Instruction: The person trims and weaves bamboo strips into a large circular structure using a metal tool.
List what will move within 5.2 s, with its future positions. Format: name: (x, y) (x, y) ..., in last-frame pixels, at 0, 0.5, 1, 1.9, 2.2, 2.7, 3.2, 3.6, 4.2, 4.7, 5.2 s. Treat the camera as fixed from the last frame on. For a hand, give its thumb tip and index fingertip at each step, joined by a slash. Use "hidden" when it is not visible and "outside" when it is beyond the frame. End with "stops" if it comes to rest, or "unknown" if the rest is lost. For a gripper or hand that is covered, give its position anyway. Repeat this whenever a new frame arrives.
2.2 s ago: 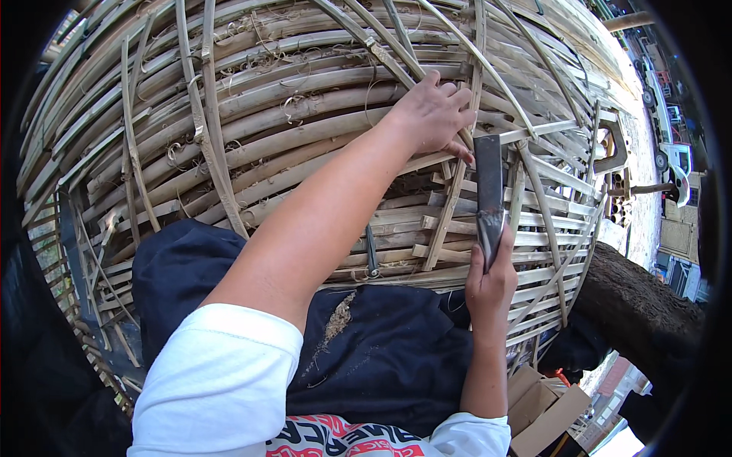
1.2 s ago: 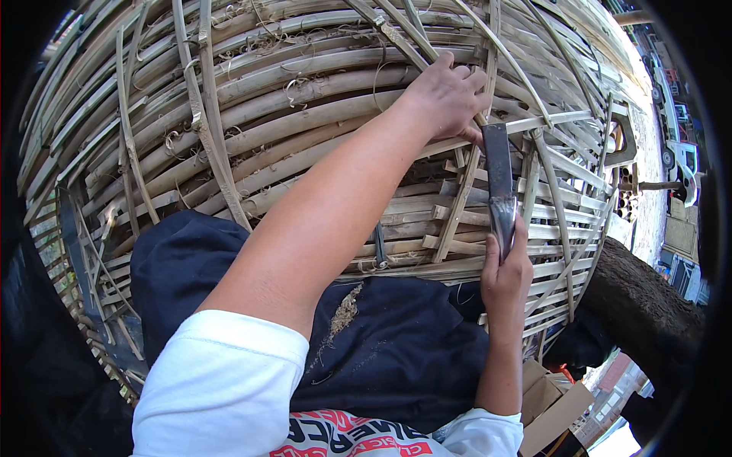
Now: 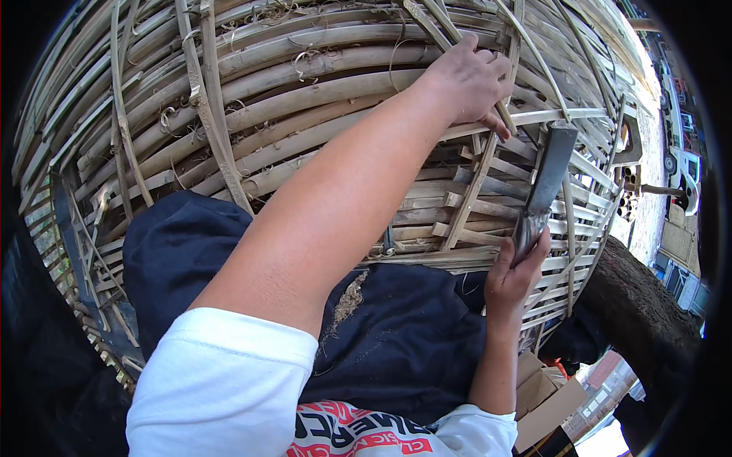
metal machete: (536, 208) (514, 187) (518, 190) (535, 197) (534, 199) (512, 181) (516, 180) (510, 184) (525, 197) (533, 211) (538, 211)
tan bamboo strip: (438, 14) (440, 23) (440, 29) (451, 31) (455, 32) (495, 105) (499, 109) (433, 16) (426, 10) (433, 17) (442, 25)
left hand: (502, 133)/(496, 88) (496, 134)/(491, 86) (497, 133)/(490, 83) (502, 131)/(502, 85) (504, 139)/(496, 88) (494, 122)/(494, 82) (495, 120)/(493, 75) (495, 125)/(500, 72) (499, 138)/(516, 66) unknown
right hand: (509, 234)/(542, 213) (508, 232)/(531, 215) (502, 231)/(530, 208) (502, 229)/(532, 212) (504, 229)/(537, 213) (497, 223)/(526, 209) (496, 214)/(523, 201) (492, 222)/(514, 207) (500, 228)/(528, 211) (504, 238)/(533, 219) (511, 234)/(537, 217)

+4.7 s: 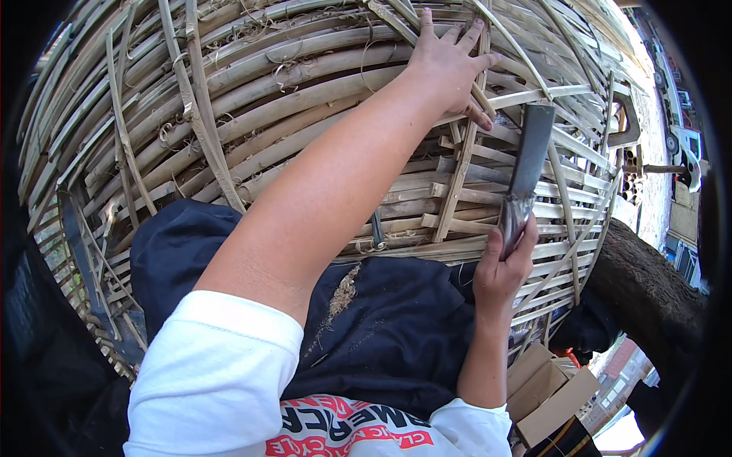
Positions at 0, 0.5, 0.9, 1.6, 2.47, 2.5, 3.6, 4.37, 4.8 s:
metal machete: (520, 194) (525, 193) (502, 173) (478, 153) (498, 174) (489, 163) (509, 177) (489, 159) (492, 159)
tan bamboo strip: (404, 16) (412, 22) (477, 98) hidden (401, 17) (395, 16) (485, 99) (473, 92) (481, 94)
right hand: (492, 224)/(521, 202) (499, 219)/(525, 199) (481, 208)/(508, 189) (455, 193)/(482, 174) (462, 201)/(496, 180) (462, 202)/(498, 182) (469, 207)/(503, 185) stops

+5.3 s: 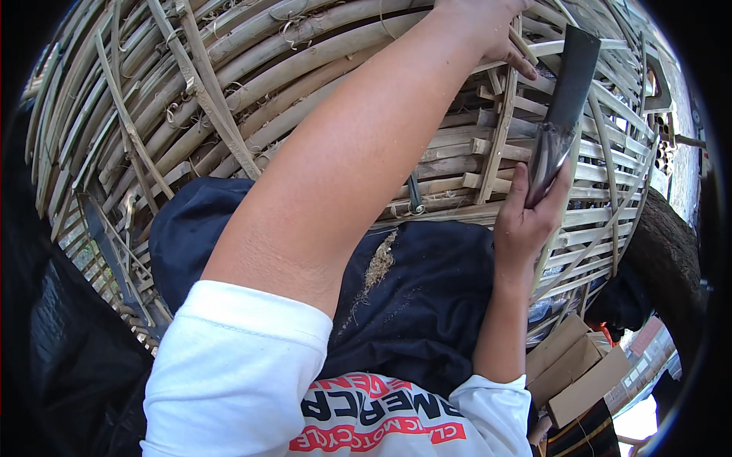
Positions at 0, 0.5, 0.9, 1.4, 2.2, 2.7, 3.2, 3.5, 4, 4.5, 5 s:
metal machete: (556, 129) (523, 111) (569, 140) (586, 147) (531, 123) (536, 125) (527, 121) (527, 122) (534, 129) (535, 133) (514, 116)
tan bamboo strip: (523, 48) outside outside outside outside outside outside outside outside outside outside
left hand: (520, 63)/outside (522, 68)/outside (517, 77)/outside (434, 107)/(449, 22) (355, 152)/(390, 87) (366, 159)/(392, 88) (366, 159)/(383, 93) (369, 162)/(378, 95) (386, 172)/(384, 96) (390, 161)/(389, 92) (476, 16)/(486, 13)
right hand: (523, 162)/(564, 145) (506, 154)/(531, 134) (543, 166)/(558, 156) (560, 166)/(564, 161) (501, 132)/(506, 143) (504, 133)/(508, 141) (496, 132)/(502, 139) (498, 133)/(503, 138) (500, 137)/(507, 142) (502, 140)/(507, 145) (485, 129)/(489, 135)

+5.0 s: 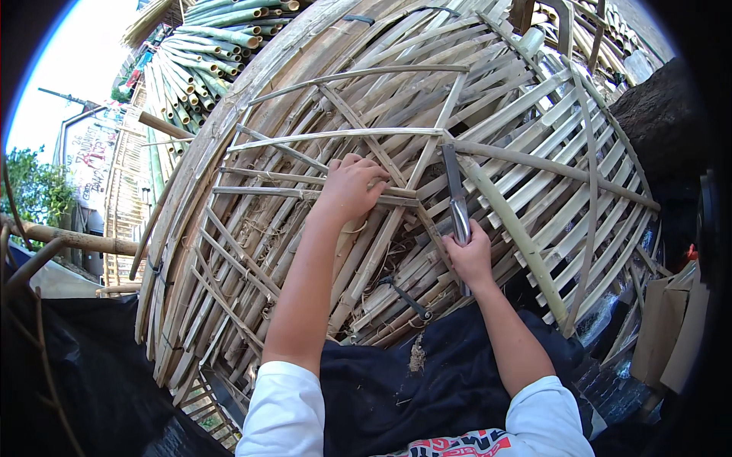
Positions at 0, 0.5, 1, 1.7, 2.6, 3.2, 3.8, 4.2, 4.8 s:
metal machete: (459, 209) (460, 208) (460, 208) (466, 204) (476, 198) (462, 235) (475, 221) (463, 230) (463, 214)
tan bamboo strip: (312, 179) (321, 166) (320, 164) (323, 170) stops
left hand: (379, 183)/(384, 172) (391, 171)/(388, 160) (392, 168)/(390, 158) (385, 194)/(366, 164) (392, 280)/(383, 239) (405, 248)/(392, 195) (397, 243)/(396, 187) stops
right hand: (445, 236)/(454, 236) (447, 234)/(458, 233) (448, 233)/(457, 234) (453, 232)/(463, 233) (466, 227)/(476, 211) (472, 270)/(470, 244) (483, 256)/(486, 230) (477, 259)/(472, 232) (487, 246)/(475, 227)

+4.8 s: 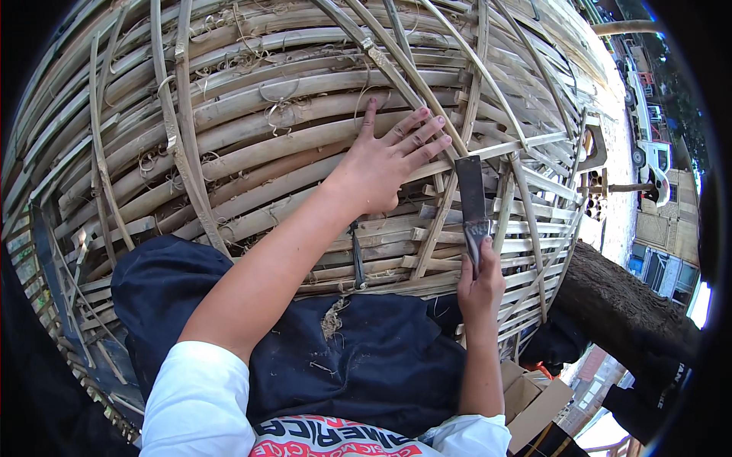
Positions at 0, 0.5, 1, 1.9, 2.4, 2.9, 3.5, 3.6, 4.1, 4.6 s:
metal machete: (476, 223) (494, 256) (501, 233) (501, 239) (480, 207) (492, 223) (487, 211) (511, 230) (480, 214) (484, 224)
left hand: (381, 183)/(447, 140) (388, 181)/(452, 141) (392, 179)/(452, 142) (389, 174)/(453, 141) (387, 171)/(454, 142) (381, 168)/(446, 137) (381, 162)/(448, 134) (381, 168)/(447, 139) (378, 170)/(444, 136) (382, 180)/(438, 135)
right hand: (468, 263)/(487, 247) (473, 274)/(497, 264) (480, 266)/(500, 251) (480, 256)/(500, 242) (477, 243)/(487, 216) (481, 249)/(502, 231) (487, 247)/(498, 222) (491, 262)/(512, 245) (476, 247)/(489, 223) (466, 252)/(498, 232)

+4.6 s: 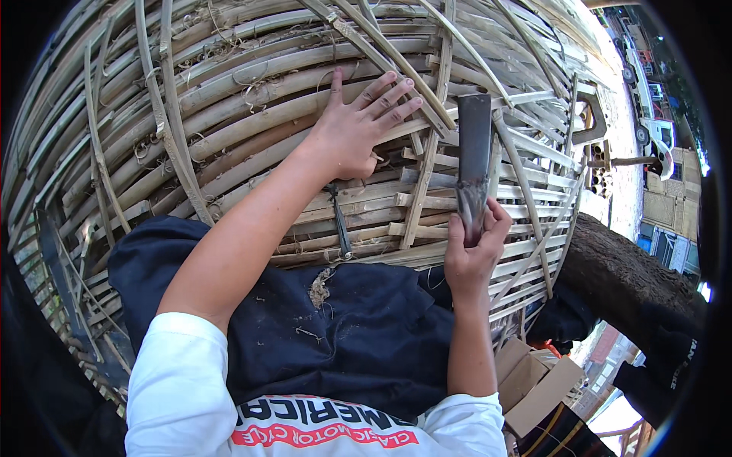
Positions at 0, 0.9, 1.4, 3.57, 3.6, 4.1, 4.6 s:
metal machete: (471, 185) (431, 171) (510, 191) (471, 108) (472, 107) (493, 102) (491, 100)
tan bamboo strip: (377, 38) (377, 38) (377, 38) (380, 26) (381, 25) (400, 16) (398, 15)
gray bamboo strip with a node: (335, 21) (335, 21) (375, 24) (383, 19) (382, 18) (373, 17) (370, 15)
left hand: (367, 149)/(419, 101) (358, 138)/(411, 99) (406, 134)/(427, 103) (427, 136)/(414, 107) (426, 137)/(414, 107) (425, 132)/(412, 106) (428, 128)/(415, 98)
right hand: (454, 215)/(487, 193) (418, 200)/(442, 193) (487, 197)/(490, 199) (441, 117)/(456, 116) (442, 116)/(456, 114) (463, 107)/(475, 107) (462, 105)/(477, 103)

